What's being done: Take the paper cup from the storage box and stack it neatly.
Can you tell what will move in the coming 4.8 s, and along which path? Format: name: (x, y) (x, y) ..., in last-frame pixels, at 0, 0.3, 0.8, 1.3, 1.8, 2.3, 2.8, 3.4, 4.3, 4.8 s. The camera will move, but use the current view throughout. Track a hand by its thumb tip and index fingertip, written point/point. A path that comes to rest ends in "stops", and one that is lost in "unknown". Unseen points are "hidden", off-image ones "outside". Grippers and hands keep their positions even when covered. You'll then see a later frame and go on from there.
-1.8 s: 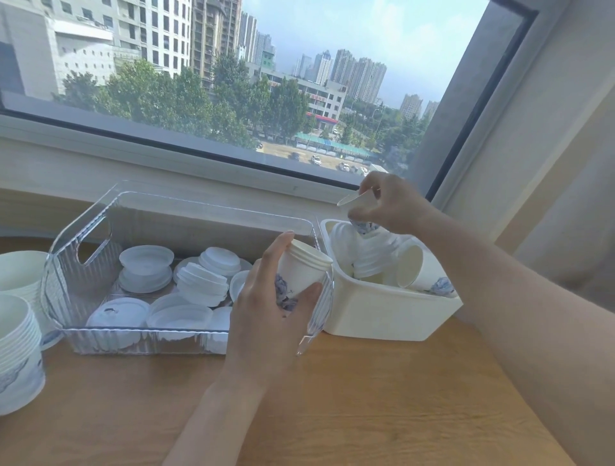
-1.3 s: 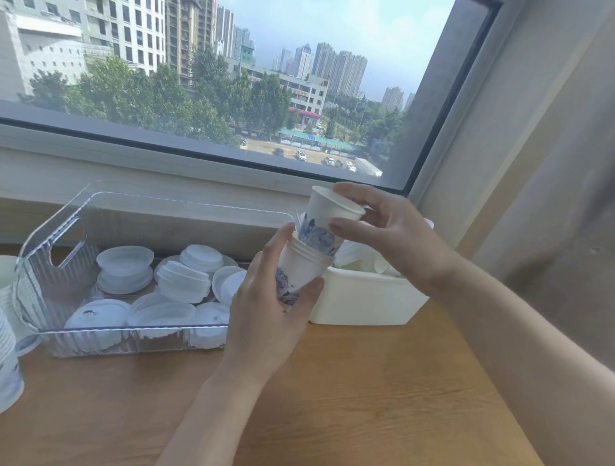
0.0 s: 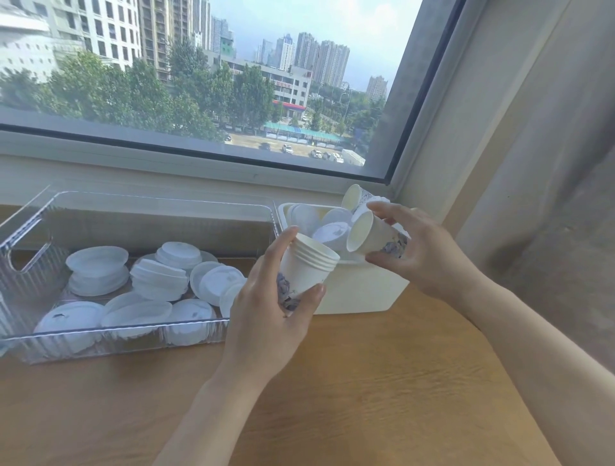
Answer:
stack of blue-patterned paper cups: (307, 270) (308, 271) (308, 277) (302, 269) (277, 260) (286, 291) (313, 374) outside outside (298, 439)
white plastic storage box: (354, 279) (354, 279) (354, 279) (354, 279) (348, 272) (359, 295) (393, 364) outside outside outside
blue-patterned paper cup: (376, 236) (369, 220) (335, 226) (314, 244) hidden hidden hidden hidden hidden hidden
blue-patterned paper cup: (358, 200) (358, 200) (358, 200) (358, 200) (358, 200) (358, 200) (358, 200) (358, 200) (358, 200) (334, 284)
left hand: (320, 288)/(295, 232) (325, 292)/(296, 234) (329, 292)/(297, 234) (320, 290)/(287, 224) (293, 279)/(262, 223) (308, 310)/(265, 243) (337, 397)/(287, 308) outside outside/(271, 373) outside/(279, 359)
right hand: (369, 257)/(369, 207) (364, 235)/(374, 185) (343, 240)/(345, 201) (325, 271)/(321, 241) (339, 269)/(335, 260) (358, 295)/(351, 290) (394, 383)/(383, 376) outside (478, 312)/(475, 284) (397, 321)/(384, 278)

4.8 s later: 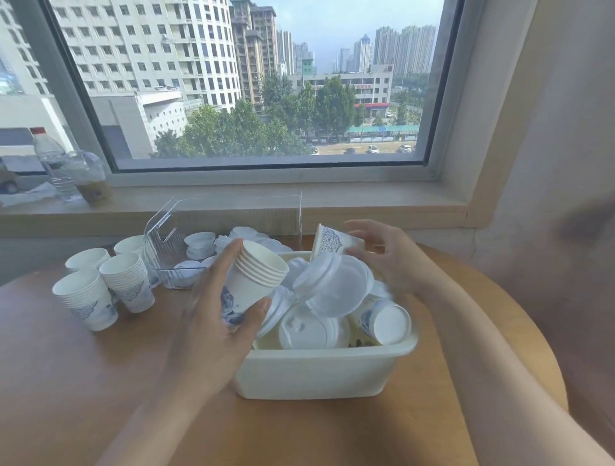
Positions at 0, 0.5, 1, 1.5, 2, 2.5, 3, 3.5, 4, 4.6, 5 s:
stack of blue-patterned paper cups: (250, 281) (247, 286) (256, 323) (246, 333) (269, 321) (304, 320) (293, 314) (299, 321) (319, 338) (261, 330) (205, 327)
blue-patterned paper cup: (336, 243) (342, 199) (279, 229) (271, 249) (290, 270) hidden hidden hidden hidden hidden hidden
blue-patterned paper cup: (383, 320) (383, 320) (383, 320) (383, 320) (383, 320) (382, 320) (396, 311) (428, 270) (338, 258) (274, 265) (214, 281)
left hand: (264, 303)/(240, 245) (264, 306)/(235, 241) (280, 340)/(238, 256) (272, 346)/(218, 263) (295, 341)/(261, 272) (323, 346)/(293, 270) (312, 338)/(285, 264) (319, 348)/(288, 269) (341, 363)/(304, 273) (286, 349)/(236, 264) (231, 345)/(175, 265)
right hand: (345, 250)/(343, 226) (356, 210)/(356, 186) (291, 258)/(304, 194) (314, 265)/(295, 238) (384, 292)/(378, 254) (357, 329)/(359, 272) (370, 321)/(372, 267) (446, 258)/(448, 239) (364, 274)/(375, 282) (319, 270)/(312, 237) (264, 303)/(250, 279)

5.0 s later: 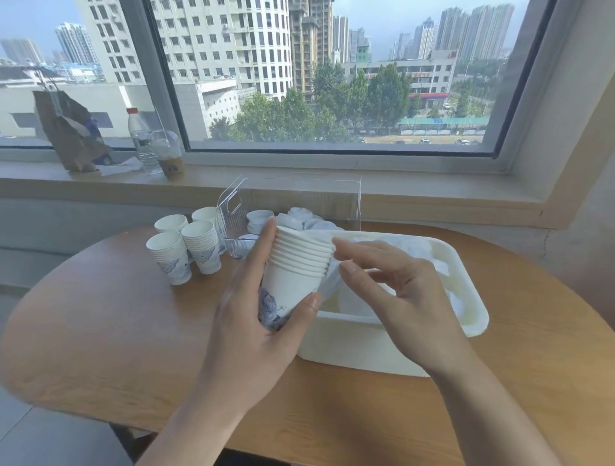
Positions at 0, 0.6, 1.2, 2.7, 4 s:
stack of blue-patterned paper cups: (293, 279) (177, 290) (195, 265) stops
left hand: (312, 299)/(270, 223) (198, 311)/(161, 255) (178, 268)/(135, 238) (272, 267)/(268, 234) (378, 271)/(395, 240)
right hand: (346, 264)/(333, 243) (172, 302)/(199, 252) (181, 274)/(202, 237) (339, 256)/(338, 233) (460, 232)/(462, 223)

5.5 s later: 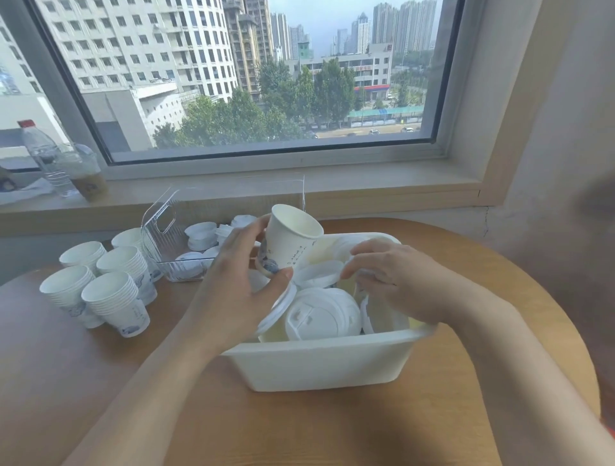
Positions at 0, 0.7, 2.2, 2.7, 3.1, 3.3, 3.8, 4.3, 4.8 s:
blue-patterned paper cup: (288, 240) (270, 234) (281, 250) (264, 260) (266, 261) stops
blue-patterned paper cup: (370, 283) (374, 275) (303, 227) hidden hidden hidden hidden hidden hidden
blue-patterned paper cup: hidden hidden (319, 287) (319, 287) (313, 294) (321, 292) (316, 295) (321, 297) (336, 293)
left hand: (286, 270)/(276, 218) (273, 266)/(258, 216) (300, 275)/(272, 201) (277, 283)/(261, 223) (278, 285)/(263, 225) (277, 284)/(263, 224) (278, 284)/(265, 224) (277, 286)/(264, 226) (278, 289)/(266, 228)
right hand: (359, 276)/(341, 283) (365, 266)/(364, 274) (333, 250)/(328, 247) (327, 275)/(310, 255) (325, 285)/(306, 264) (325, 273)/(318, 261) (318, 278)/(316, 264) (326, 281)/(317, 262) (328, 261)/(331, 268)

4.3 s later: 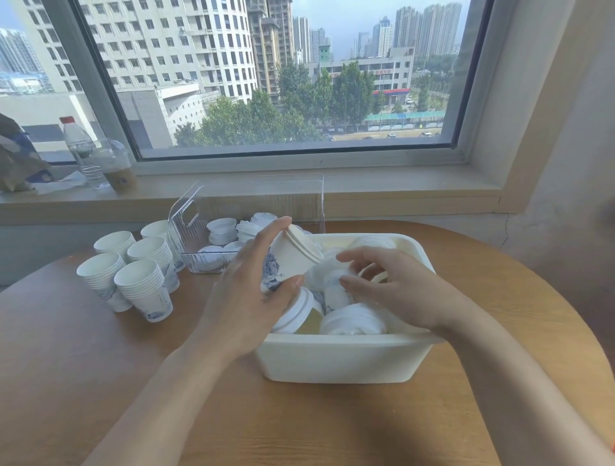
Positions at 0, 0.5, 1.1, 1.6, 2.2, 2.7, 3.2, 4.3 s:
blue-patterned paper cup: (289, 258) (291, 259) (293, 262) (312, 262) (281, 253) (251, 276) (256, 282) (270, 288)
blue-patterned paper cup: (339, 291) (354, 288) (381, 232) (344, 205) (301, 223) hidden hidden hidden
left hand: (298, 279)/(289, 221) (299, 282)/(291, 223) (301, 284)/(297, 225) (328, 286)/(315, 217) (296, 277)/(268, 200) (268, 303)/(242, 237) (270, 314)/(248, 245) (280, 320)/(267, 246)
right hand: (344, 276)/(336, 258) (348, 257)/(350, 265) (392, 209)/(397, 211) (363, 219)/(368, 217) (341, 243)/(328, 216) (303, 308)/(295, 279) (319, 310)/(306, 290) (368, 240)/(364, 225)

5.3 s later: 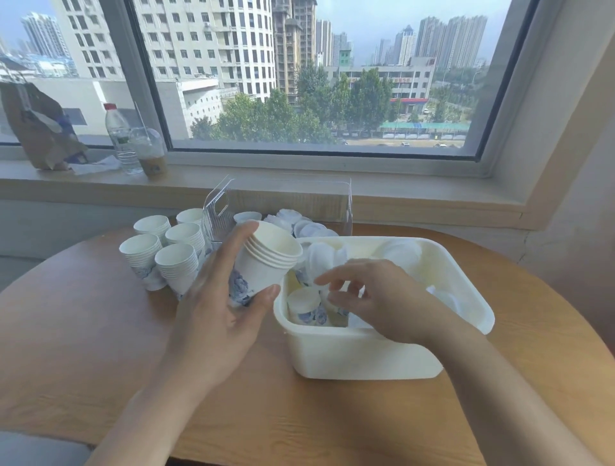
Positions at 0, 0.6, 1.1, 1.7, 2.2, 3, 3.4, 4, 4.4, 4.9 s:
blue-patterned paper cup: (262, 265) (235, 286) (224, 289) (245, 283) (235, 294) (231, 283) (237, 286) (234, 287) (234, 287) (236, 292)
blue-patterned paper cup: (307, 307) (317, 311) (330, 284) (293, 224) (252, 237) (253, 256) hidden hidden hidden hidden
blue-patterned paper cup: hidden (302, 260) (302, 260) (302, 260) (302, 260) (302, 260) (314, 264) (310, 262) (308, 241) (252, 232)
left hand: (272, 293)/(254, 232) (251, 310)/(221, 249) (240, 315)/(211, 250) (258, 300)/(241, 236) (249, 310)/(221, 241) (245, 301)/(222, 243) (250, 307)/(228, 251) (249, 307)/(226, 251) (248, 307)/(225, 249) (255, 310)/(221, 246)
right hand: (331, 293)/(315, 286) (309, 313)/(332, 306) (342, 264)/(343, 247) (307, 256)/(317, 233) (258, 243)/(267, 243) (295, 258)/(280, 248) (316, 261)/(317, 248) (295, 270)/(307, 259) (304, 242)/(310, 208) (248, 259)/(273, 242)

